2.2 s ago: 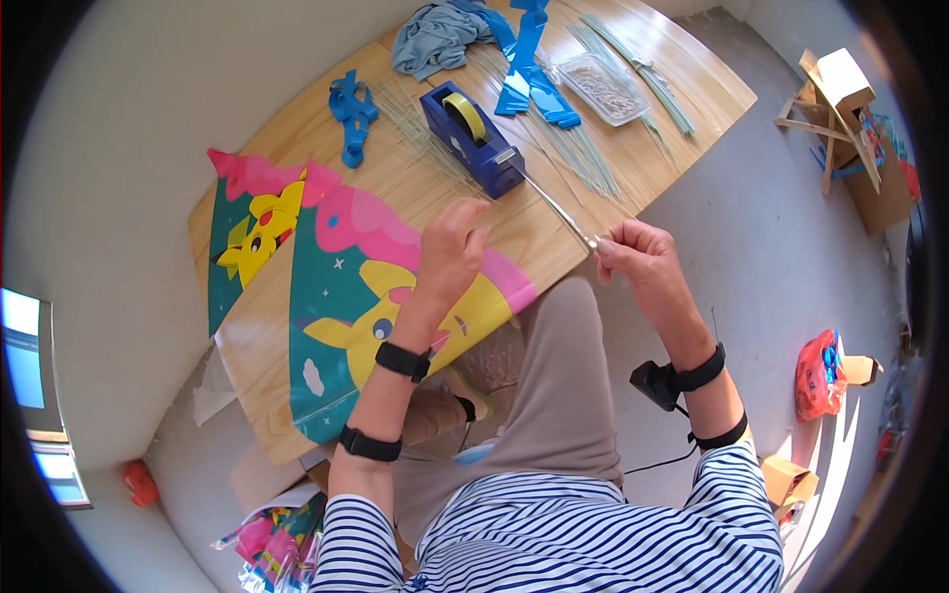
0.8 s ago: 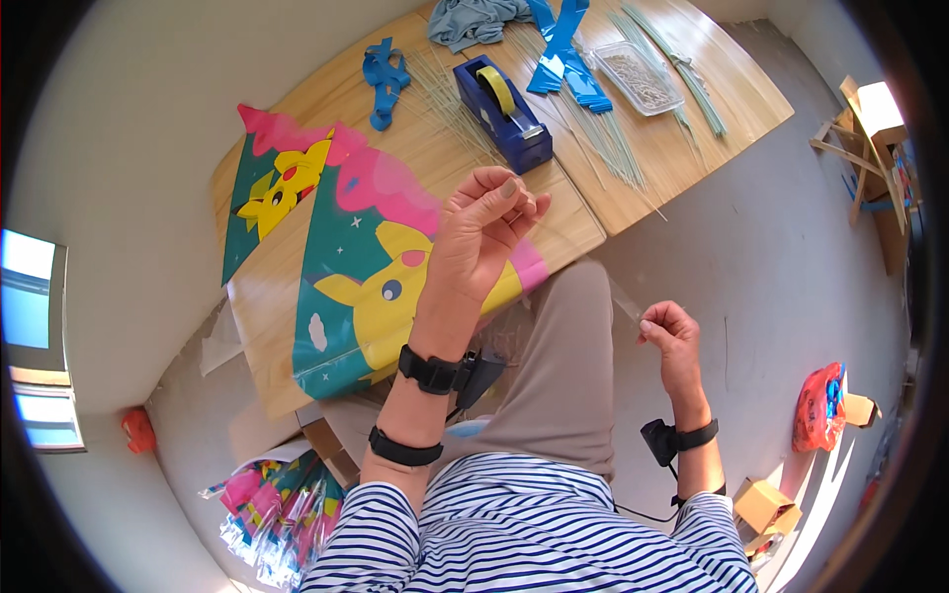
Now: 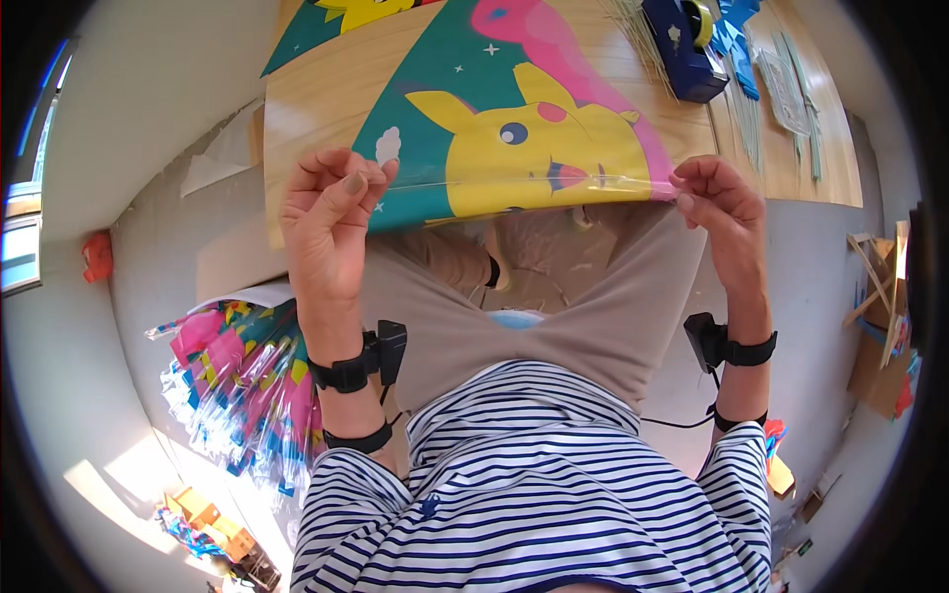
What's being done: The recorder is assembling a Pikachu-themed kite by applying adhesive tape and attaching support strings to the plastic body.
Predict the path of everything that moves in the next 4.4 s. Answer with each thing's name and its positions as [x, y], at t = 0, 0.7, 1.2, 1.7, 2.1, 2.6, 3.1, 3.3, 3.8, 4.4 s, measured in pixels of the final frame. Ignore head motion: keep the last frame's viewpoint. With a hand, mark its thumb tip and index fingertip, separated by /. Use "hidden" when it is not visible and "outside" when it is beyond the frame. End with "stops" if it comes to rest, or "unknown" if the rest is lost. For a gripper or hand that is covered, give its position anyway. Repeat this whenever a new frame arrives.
long strip of clear tape: [526, 178] [551, 182] [538, 186] [521, 187] [519, 188] stops
left hand: [361, 175]/[344, 160] [424, 183]/[414, 175] [452, 187]/[439, 172] [454, 189]/[441, 176] [455, 186]/[450, 171] [453, 187]/[452, 170] [456, 203]/[451, 184] [500, 237]/[489, 202] [506, 250]/[494, 199] [496, 251]/[490, 200]
right hand: [683, 195]/[682, 183] [679, 175]/[678, 174] [675, 172]/[680, 162] [669, 178]/[672, 166] [671, 176]/[673, 165] [669, 177]/[671, 165] [667, 178]/[669, 166] [668, 177]/[670, 167] [665, 177]/[670, 169] [656, 175]/[664, 166]

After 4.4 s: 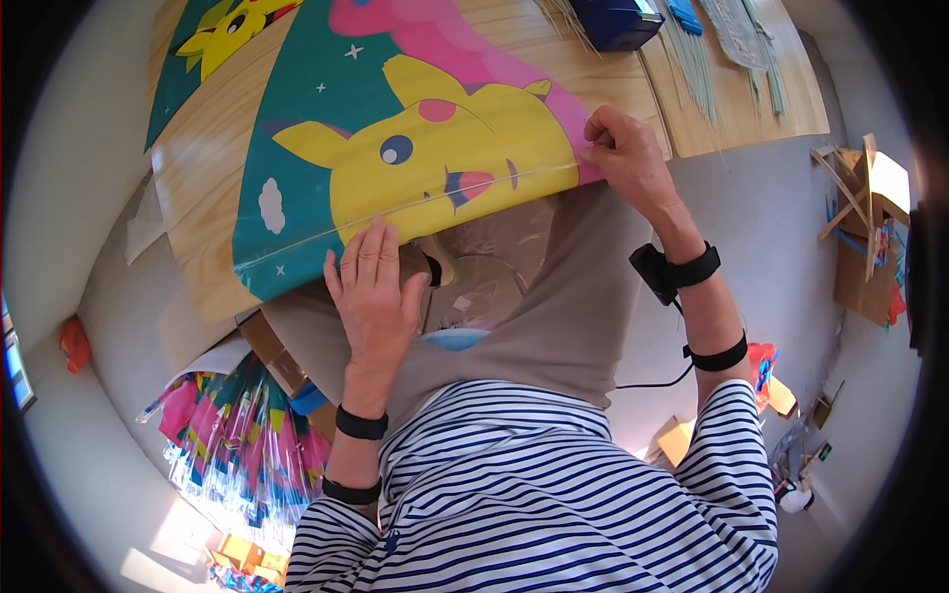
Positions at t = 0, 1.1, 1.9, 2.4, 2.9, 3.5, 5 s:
left hand: [415, 278]/[392, 228] [419, 277]/[394, 229] [414, 272]/[409, 209] [414, 275]/[405, 210] [417, 272]/[409, 210] [379, 295]/[343, 231] [279, 278]/[274, 284]
right hand: [585, 150]/[593, 137] [615, 151]/[624, 140] [444, 264]/[438, 193] [527, 217]/[564, 156] [444, 252]/[440, 185] unknown

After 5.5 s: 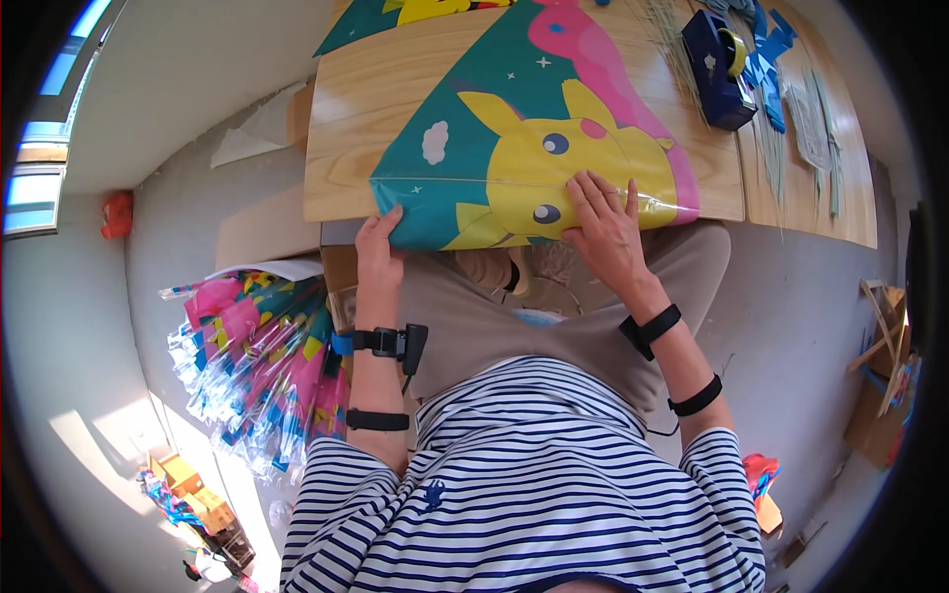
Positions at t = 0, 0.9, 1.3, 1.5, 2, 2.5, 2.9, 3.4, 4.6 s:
Pikachu kite sheet: [549, 153] [547, 149] [543, 148] [545, 146] [541, 145] [554, 132] [551, 115] [608, 128] [629, 216]
long strip of clear tape: [541, 185] [512, 185] [508, 190] [514, 188] hidden hidden hidden hidden hidden
left hand: [397, 204]/[394, 204] [411, 219]/[412, 211] [413, 222]/[415, 213] [410, 216]/[412, 206] [407, 217]/[410, 201] [380, 102]/[352, 77] outside outside outside
right hand: [574, 234]/[575, 183] [526, 184]/[523, 182] [526, 189]/[521, 187] [526, 187]/[525, 179] [482, 222]/[465, 191] [658, 123]/[653, 118] [631, 274]/[657, 218] [488, 193]/[480, 155] [859, 272]/[863, 230]

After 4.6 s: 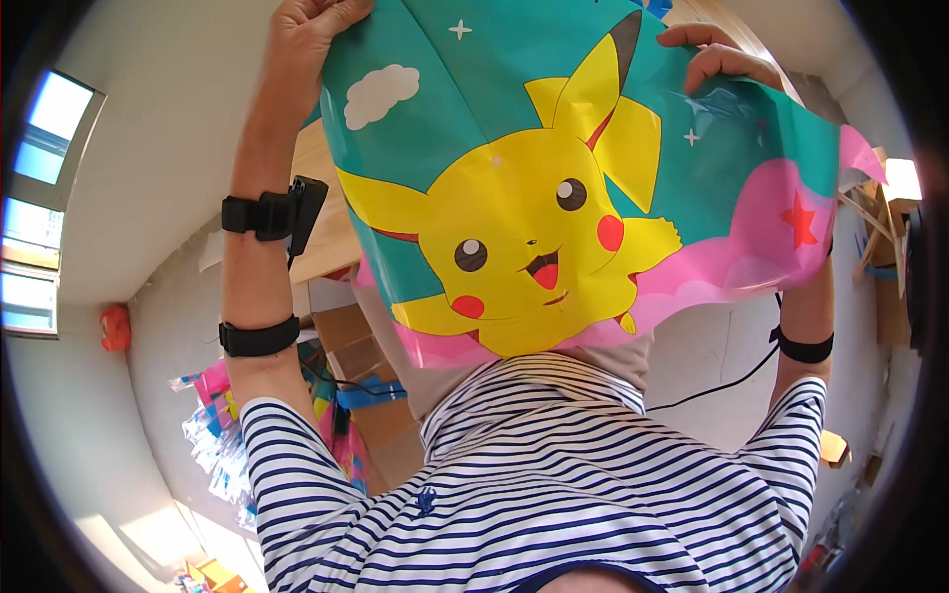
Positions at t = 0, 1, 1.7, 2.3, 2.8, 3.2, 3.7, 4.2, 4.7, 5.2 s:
Pikachu kite sheet: [534, 193] [555, 203] [552, 154] [557, 162] [559, 166] stops
left hand: outside [447, 33]/[451, 35] [507, 42]/[513, 27] [500, 46]/[495, 22] [523, 35]/[508, 13] [518, 27]/[508, 15] [517, 22]/[509, 13] [505, 27]/outside [499, 22]/outside [480, 22]/[490, 0]
right hand: [710, 109]/[692, 77] [754, 132]/[749, 127] [665, 38]/outside [545, 32]/[538, 22] [548, 40]/[545, 32] [546, 40]/[536, 6] [541, 24]/[541, 20] [540, 34]/[537, 7] [530, 46]/[532, 38] [534, 48]/[543, 50]

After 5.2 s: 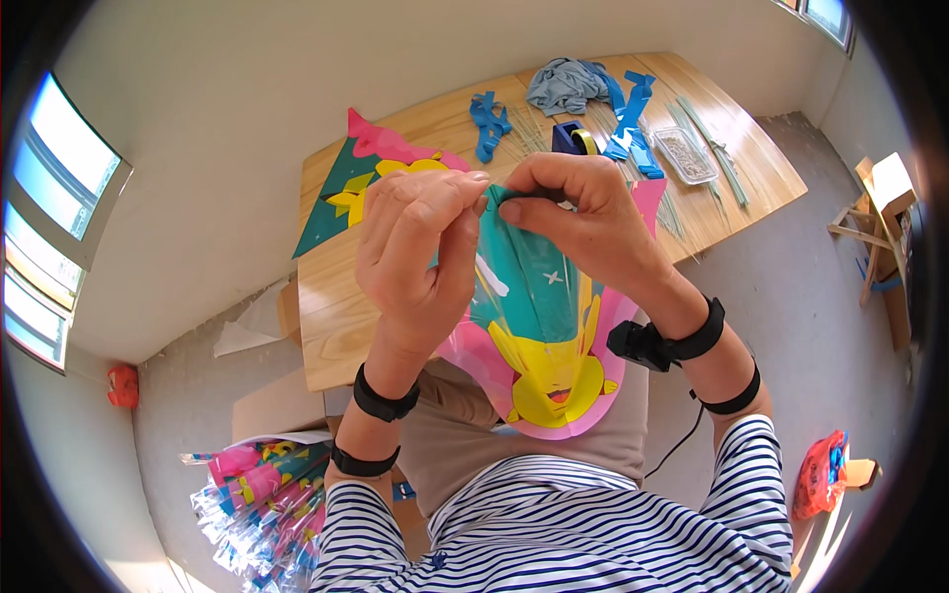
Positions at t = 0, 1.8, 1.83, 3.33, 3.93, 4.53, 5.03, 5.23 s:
Pikachu kite sheet: [534, 319] [518, 319] [518, 319] [562, 290] [570, 256] [564, 257] stops
short piece of clear tape: hidden hidden hidden hidden [597, 176] [607, 180] [609, 191] [608, 190]
left hand: [464, 194]/[469, 182] [481, 193]/[478, 168] [482, 193]/[478, 167] [448, 195]/[443, 192] [450, 174]/[449, 173] stops
right hand: [512, 208]/[520, 208] [507, 218]/[510, 207] [507, 215]/[508, 202] [582, 196]/[583, 213] [602, 181]/[607, 179] [610, 173]/[608, 175] [623, 191]/[619, 196] [617, 195]/[617, 201]

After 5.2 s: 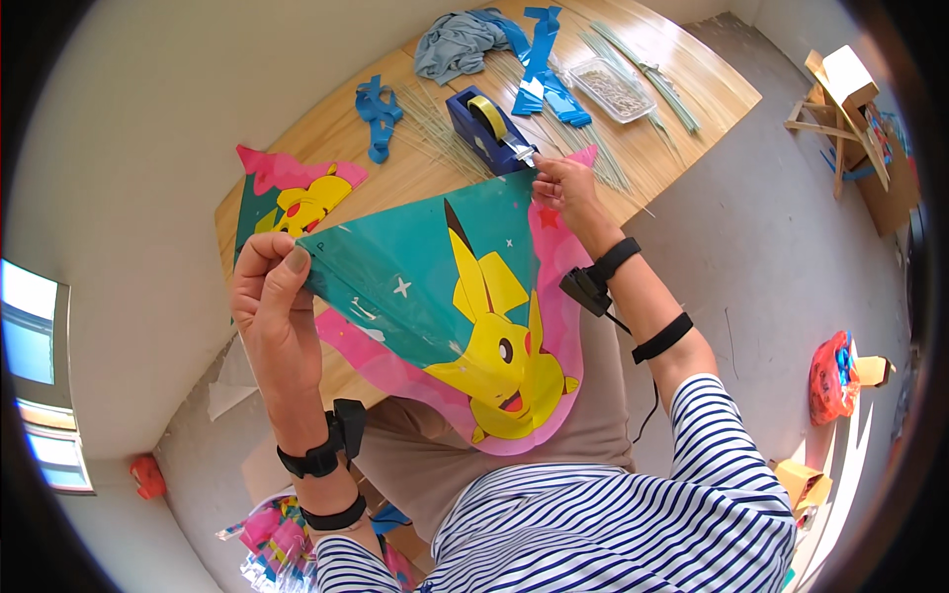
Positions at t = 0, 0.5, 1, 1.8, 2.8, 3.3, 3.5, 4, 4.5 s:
Pikachu kite sheet: [464, 308] [463, 307] [450, 341] [455, 376] [455, 390] [458, 387] [458, 385] [461, 389] [454, 398]
short piece of clear tape: [525, 156] [528, 166] [526, 125] hidden hidden hidden hidden [411, 179] [407, 230]
left hand: [288, 253]/[289, 247] [287, 251]/[289, 247] [320, 234]/[321, 229] [383, 199]/[411, 165] [396, 220]/[438, 198] [464, 243]/[465, 200] [452, 235]/[458, 198] [430, 225]/[432, 224] [410, 250]/[412, 245]
right hand: [537, 159]/[540, 165] [530, 165]/[531, 169] [526, 112]/[527, 117] [449, 199]/[403, 224] [452, 173]/[425, 191] [453, 211]/[426, 203] [437, 212]/[424, 192] [427, 181]/[409, 160] [431, 256]/[428, 223]

